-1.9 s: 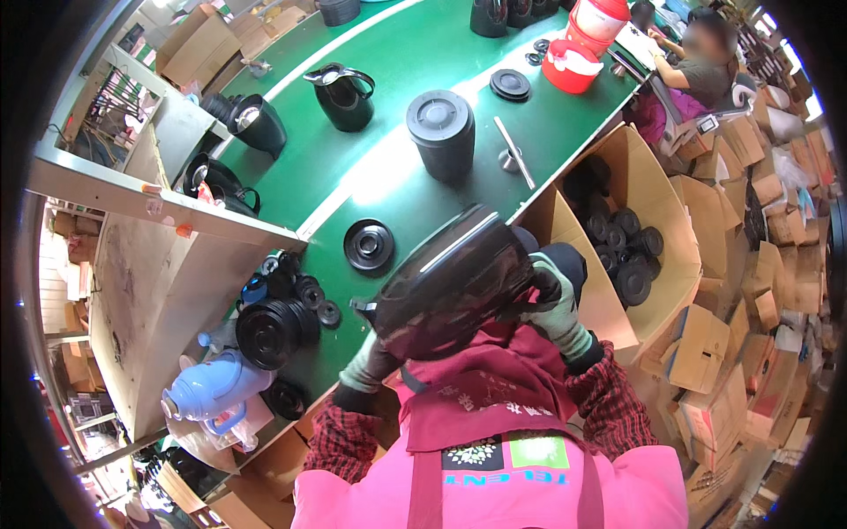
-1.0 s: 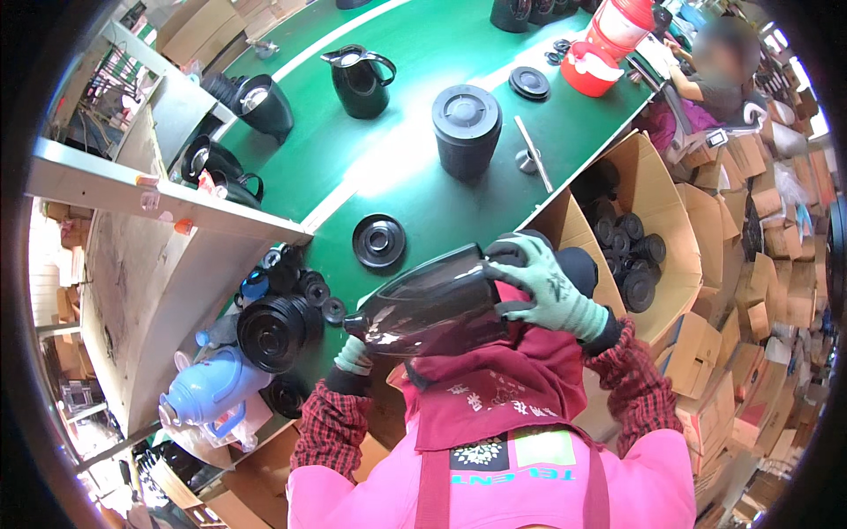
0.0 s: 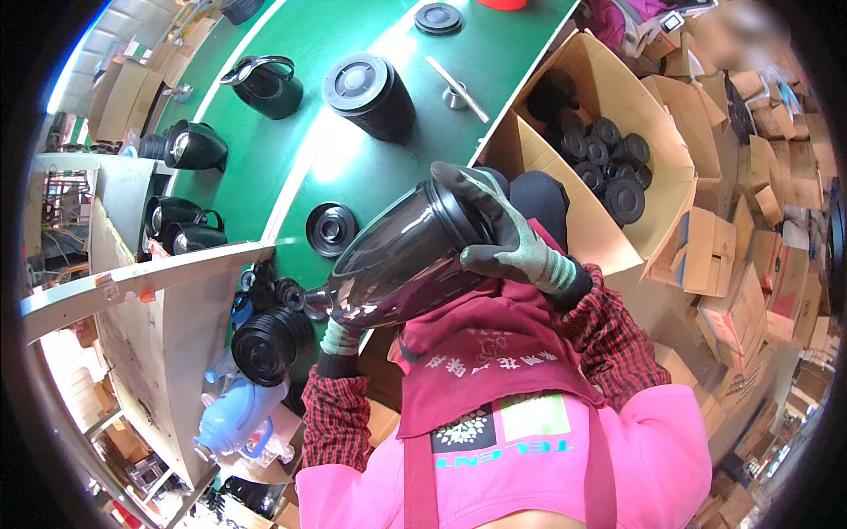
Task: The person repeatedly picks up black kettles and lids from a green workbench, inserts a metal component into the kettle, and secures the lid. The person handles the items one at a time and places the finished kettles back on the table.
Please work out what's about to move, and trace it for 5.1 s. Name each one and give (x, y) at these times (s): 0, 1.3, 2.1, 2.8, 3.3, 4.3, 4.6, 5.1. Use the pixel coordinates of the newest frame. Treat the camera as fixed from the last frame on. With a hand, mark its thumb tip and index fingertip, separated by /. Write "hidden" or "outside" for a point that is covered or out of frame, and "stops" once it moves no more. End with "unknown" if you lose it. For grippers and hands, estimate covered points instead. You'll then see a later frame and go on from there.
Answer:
black kettle: (397, 262) (464, 276) (470, 270) (505, 272) (513, 288) stops
round black lid: (458, 218) (555, 256) (559, 241) (521, 254) stops
metal T-handle wrench: (455, 93) (455, 93) (455, 93) (455, 93) (488, 171) (516, 222) (505, 247) (481, 244)
left hand: (393, 302)/(388, 267) (388, 269)/(396, 246) (396, 266)/(394, 234) (490, 284)/(500, 222) (487, 213)/(482, 151) (509, 240)/(501, 211) (495, 217)/(501, 191) (470, 184)/(440, 156)
right hand: (456, 269)/(440, 173) (541, 237)/(510, 197) (547, 222)/(519, 188) (513, 218)/(503, 205) (520, 178)/(503, 151) (545, 160)/(513, 167) (552, 291)/(540, 283) (471, 199)/(460, 183)

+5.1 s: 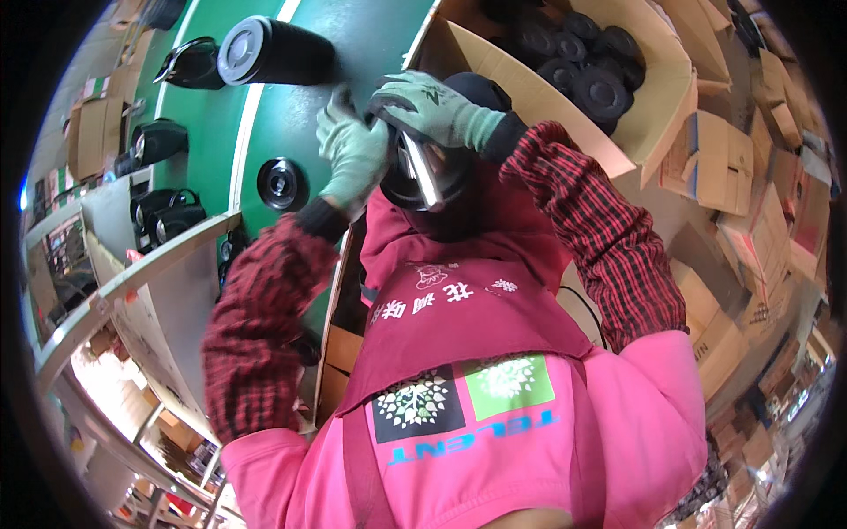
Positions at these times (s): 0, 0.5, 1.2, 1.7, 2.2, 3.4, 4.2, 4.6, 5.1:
black kettle: (437, 212) (437, 212) (412, 219) (179, 98) (240, 4) stops
black kettle: (159, 140) (159, 140) (159, 140) (159, 140) (169, 123) (388, 174) (355, 224) (338, 209) (361, 209)
round black lid: (242, 50) (242, 50) (242, 50) (242, 50) (242, 50) (242, 50) (237, 53) (235, 77) (360, 169)
metal T-handle wrench: (418, 164) (402, 160) (401, 32) (386, 29) (368, 27) stops
left hand: (382, 105)/(348, 85) (382, 173)/(390, 138) (436, 250)/(416, 192) (168, 121)/(194, 97) (188, 125)/(181, 120) (310, 219)/(321, 184) (368, 253)/(349, 227) (352, 245)/(333, 220) (355, 237)/(348, 204)
right hand: (383, 120)/(371, 107) (394, 131)/(409, 114) (402, 35)/(416, 17) (211, 73)/(196, 57) (263, 0)/outside (456, 212)/(459, 152) (246, 87)/(213, 38) (253, 120)/(231, 48) (384, 245)/(341, 125)

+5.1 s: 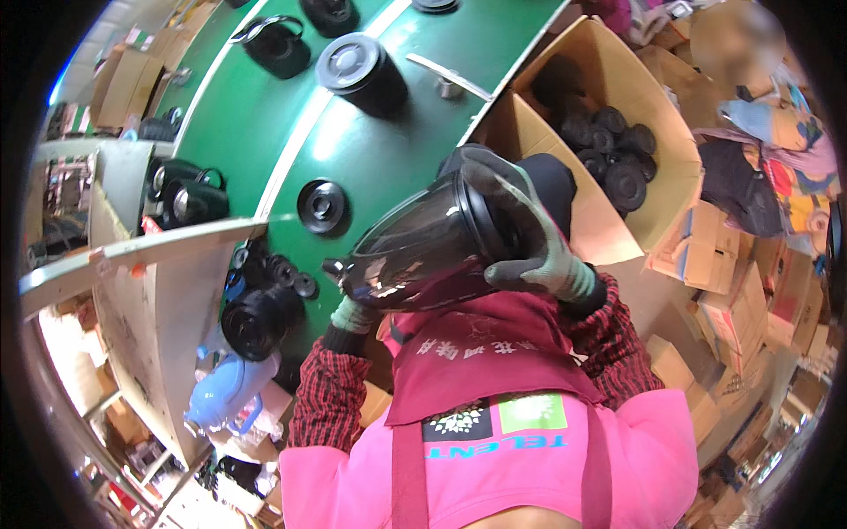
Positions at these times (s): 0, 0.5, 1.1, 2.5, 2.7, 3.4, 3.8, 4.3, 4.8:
black kettle: (417, 251) (449, 259) (463, 268) (531, 251) (513, 248) (506, 252) stops
round black lid: (484, 216) (537, 228) (540, 245) (576, 207) (528, 212) (517, 218) stops
metal T-handle wrench: (449, 81) (449, 81) (449, 81) (449, 81) (449, 81) (510, 206) (516, 204) (497, 213) (458, 206)
left hand: (405, 277)/(403, 244) (385, 264)/(387, 236) (408, 259)/(413, 209) (461, 273)/(455, 220) (485, 273)/(481, 202) (501, 186)/(507, 170) (505, 199)/(498, 182) (508, 177)/(524, 155) (471, 172)/(462, 174)
right hand: (479, 286)/(469, 171) (544, 210)/(506, 176) (523, 192)/(482, 191) (552, 213)/(532, 174) (488, 167)/(496, 123) (533, 220)/(521, 179) (538, 208)/(512, 172) (454, 311)/(433, 281) (452, 175)/(446, 162)

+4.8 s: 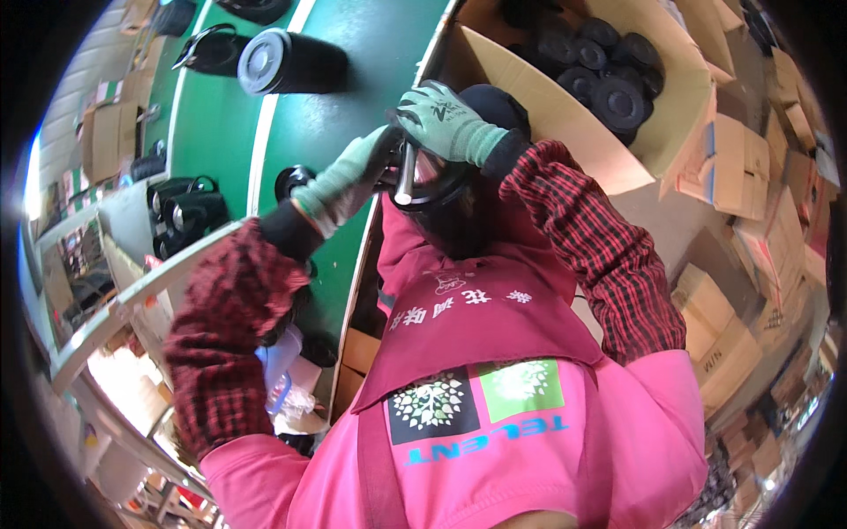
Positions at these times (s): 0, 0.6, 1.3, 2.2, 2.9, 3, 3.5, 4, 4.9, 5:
black kettle: (447, 214) (447, 214) (437, 207) (212, 101) (212, 92) stops
black kettle: (199, 214) (199, 214) (199, 214) (186, 206) (328, 184) (346, 197) (353, 233) (302, 236) (326, 224) (321, 226)
round black lid: (263, 62) (263, 62) (263, 62) (263, 62) (263, 62) (263, 62) (263, 62) (263, 62) (260, 59) (257, 94)
metal T-handle wrench: (413, 164) (436, 180) (373, 33) (366, 36) stops
left hand: (407, 129)/(407, 131) (417, 171)/(438, 142) (457, 240)/(435, 169) (204, 199)/(196, 195) (346, 249)/(326, 212) (382, 261)/(365, 224) (366, 268)/(354, 238) (304, 269)/(290, 227) (354, 252)/(337, 240) (353, 249)/(331, 230)
right hand: (397, 134)/(391, 122) (440, 172)/(464, 162) (381, 44)/(397, 28) (225, 110)/(235, 89) (390, 180)/(375, 138) (408, 205)/(395, 170) (391, 218)/(384, 199) (356, 200)/(292, 165) (262, 100)/(226, 59) (267, 150)/(221, 90)

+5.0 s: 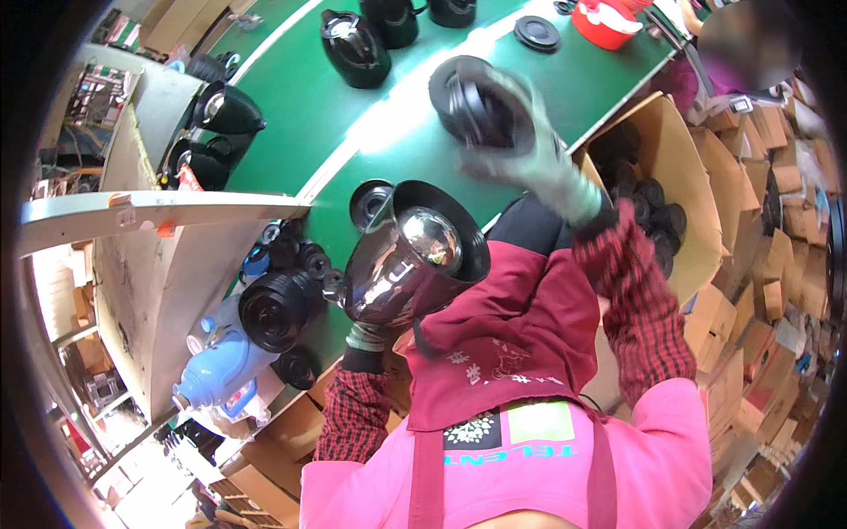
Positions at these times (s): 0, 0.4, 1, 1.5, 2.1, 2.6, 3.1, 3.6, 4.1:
black kettle: (410, 258) (442, 267) (480, 284) (505, 305) (521, 310) (531, 307) (532, 300) (594, 295) (549, 304)
round black lid: (479, 108) (537, 260) (571, 274) (572, 288) (592, 300) (602, 296) (620, 304) (638, 264) (569, 280)
left hand: (422, 293)/(414, 266) (423, 282)/(430, 250) (424, 291)/(430, 259) (447, 280)/(454, 240) (459, 289)/(463, 242) (459, 275)/(467, 241) (452, 269)/(459, 243) (516, 321)/(534, 269) (536, 326)/(549, 264)
right hand: (459, 168)/(463, 74) (515, 336)/(536, 219) (558, 329)/(575, 224) (581, 246)/(529, 241) (594, 251)/(561, 230) (617, 252)/(586, 220) (633, 268)/(599, 219) (620, 279)/(615, 238) (531, 129)/(549, 112)

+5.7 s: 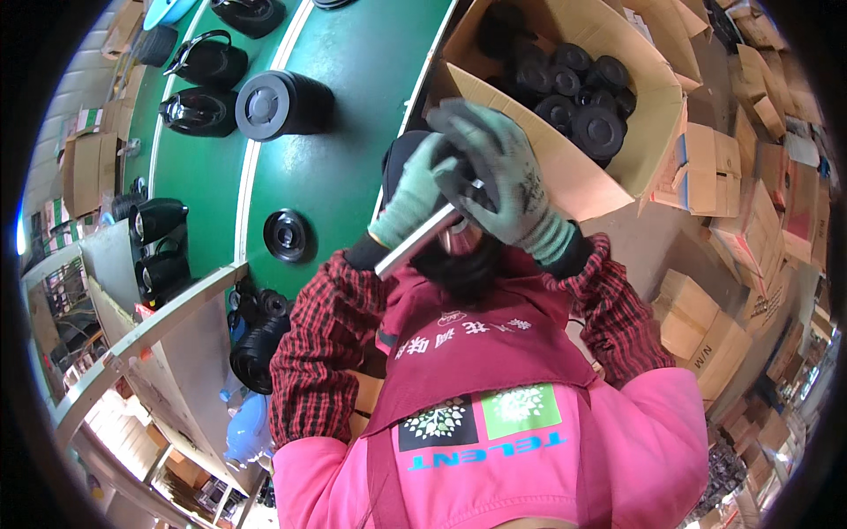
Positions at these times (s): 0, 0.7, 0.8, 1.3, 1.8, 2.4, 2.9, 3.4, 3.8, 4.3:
black kettle: (457, 264) (457, 264) (457, 264) (457, 264) (457, 264) (457, 264) (440, 248) (258, 252) (221, 228) (164, 174)
round black lid: (457, 241) (457, 241) (457, 241) (457, 241) (457, 241) (457, 241) (426, 219) hidden hidden hidden
metal T-handle wrench: (447, 222) (439, 212) (430, 221) (405, 220) (397, 208) (406, 218) (409, 121) (323, 86) (343, 92) (343, 92)
left hand: (466, 160)/(468, 144) (427, 193)/(426, 179) (417, 207)/(418, 193) (412, 154)/(418, 124) (368, 201)/(334, 173) (405, 240)/(407, 233) (419, 263)/(392, 202) (222, 283)/(241, 241) (241, 252)/(214, 263) (186, 171)/(159, 170)
right hand: (448, 174)/(443, 112) (450, 200)/(451, 175) (443, 215)/(444, 188) (381, 306)/(383, 294) (345, 196)/(343, 196) (348, 177)/(342, 172) (414, 69)/(420, 91) (313, 132)/(310, 92) (262, 218)/(253, 195) (262, 211)/(229, 164)

